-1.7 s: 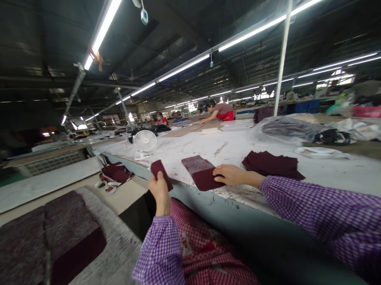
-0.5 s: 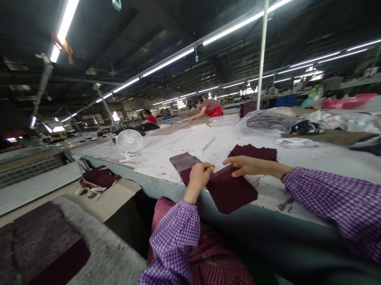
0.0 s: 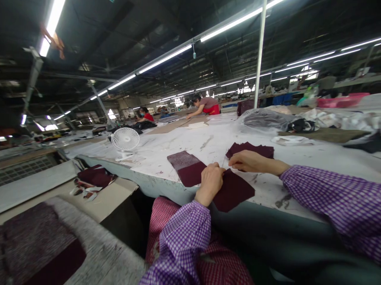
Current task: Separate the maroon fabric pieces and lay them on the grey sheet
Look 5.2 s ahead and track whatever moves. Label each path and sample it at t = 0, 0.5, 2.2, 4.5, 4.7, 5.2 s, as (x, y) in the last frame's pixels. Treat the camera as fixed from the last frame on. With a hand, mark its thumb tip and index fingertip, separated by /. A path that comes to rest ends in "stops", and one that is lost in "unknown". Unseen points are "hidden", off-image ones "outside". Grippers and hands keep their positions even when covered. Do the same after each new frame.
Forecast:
maroon fabric piece: (232, 191) (232, 191) (226, 191) (249, 155) (248, 157) (249, 153)
left hand: (223, 173)/(228, 173) (223, 173)/(227, 173) (206, 177)/(209, 179) (204, 177)/(203, 175) (203, 176)/(202, 175) (192, 172)/(195, 172)
right hand: (234, 167)/(230, 168) (234, 168)/(232, 171) (235, 174)/(222, 177) (246, 144)/(246, 140) (240, 144)/(239, 142) (210, 160)/(208, 164)

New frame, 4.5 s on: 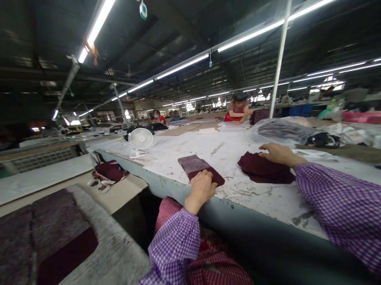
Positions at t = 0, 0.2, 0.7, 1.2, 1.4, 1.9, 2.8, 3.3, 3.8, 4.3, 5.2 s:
maroon fabric piece: (199, 169) (199, 168) (204, 171) (173, 168) (157, 167) (233, 193) (240, 198) (241, 198) (240, 199) (238, 198) (237, 198)
left hand: (214, 182)/(214, 181) (213, 182)/(213, 181) (203, 177)/(206, 177) unknown
right hand: (260, 153)/(260, 150) (253, 153)/(252, 151) (222, 167)/(219, 170) (209, 178)/(209, 178) (208, 176)/(208, 178) (233, 182)/(226, 169) (246, 176)/(243, 179) (250, 178)/(246, 181) unknown

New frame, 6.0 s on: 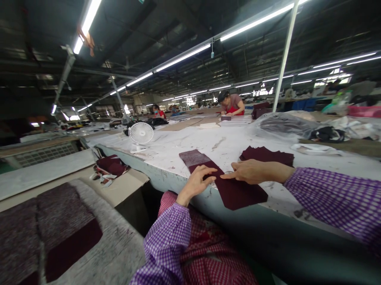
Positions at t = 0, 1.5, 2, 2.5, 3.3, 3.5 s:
maroon fabric piece: (239, 192) (267, 161) (269, 157) stops
maroon fabric piece: (198, 162) (203, 164) (197, 163) (164, 162) (235, 189) (244, 191)
left hand: (215, 177)/(217, 172) (205, 170)/(208, 170) (187, 164)/(188, 165) (157, 163)/(156, 164) (223, 169)/(223, 166) (232, 173)/(235, 171)
right hand: (237, 177)/(222, 176) (252, 148)/(247, 149) (207, 170)/(206, 168) (207, 170)/(205, 169) (239, 177)/(232, 165) (247, 177)/(241, 168)

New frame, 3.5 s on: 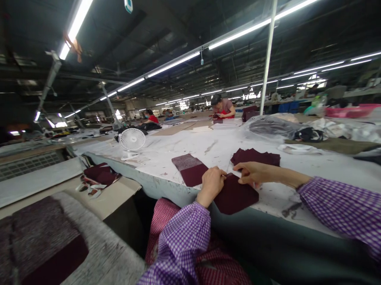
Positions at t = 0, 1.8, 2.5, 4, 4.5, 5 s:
maroon fabric piece: (235, 195) (234, 196) (232, 197) (232, 194) (254, 163) (256, 159)
left hand: (224, 176)/(227, 175) (215, 180)/(220, 182) (210, 180)/(213, 181) (206, 181)/(204, 177) (199, 176)/(203, 178) (182, 169)/(181, 172)

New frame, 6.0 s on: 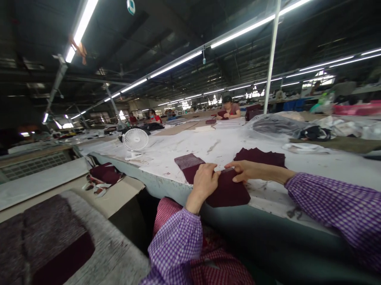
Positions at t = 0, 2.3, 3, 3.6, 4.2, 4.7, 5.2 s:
maroon fabric piece: (228, 188) (230, 193) (229, 193) (223, 189) (259, 162) stops
maroon fabric piece: (190, 165) (190, 165) (190, 165) (190, 165) (193, 164) (193, 164) (169, 165)
left hand: (220, 172)/(221, 168) (213, 177)/(216, 179) (205, 178)/(210, 180) (206, 178)/(204, 175) (205, 175)/(206, 176) (193, 169)/(196, 169) (168, 169)/(168, 168)
right hand: (231, 180)/(222, 168) (236, 177)/(223, 181) (232, 174)/(215, 180) (226, 180)/(219, 177) (263, 152)/(261, 152) (223, 155)/(220, 157) unknown

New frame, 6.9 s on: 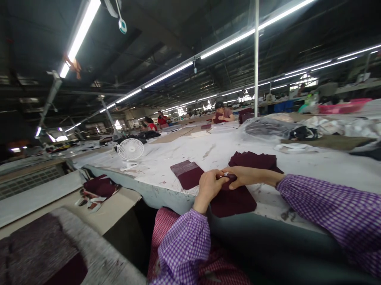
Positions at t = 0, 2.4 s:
left hand: (227, 177)/(225, 175) (210, 185)/(213, 187)

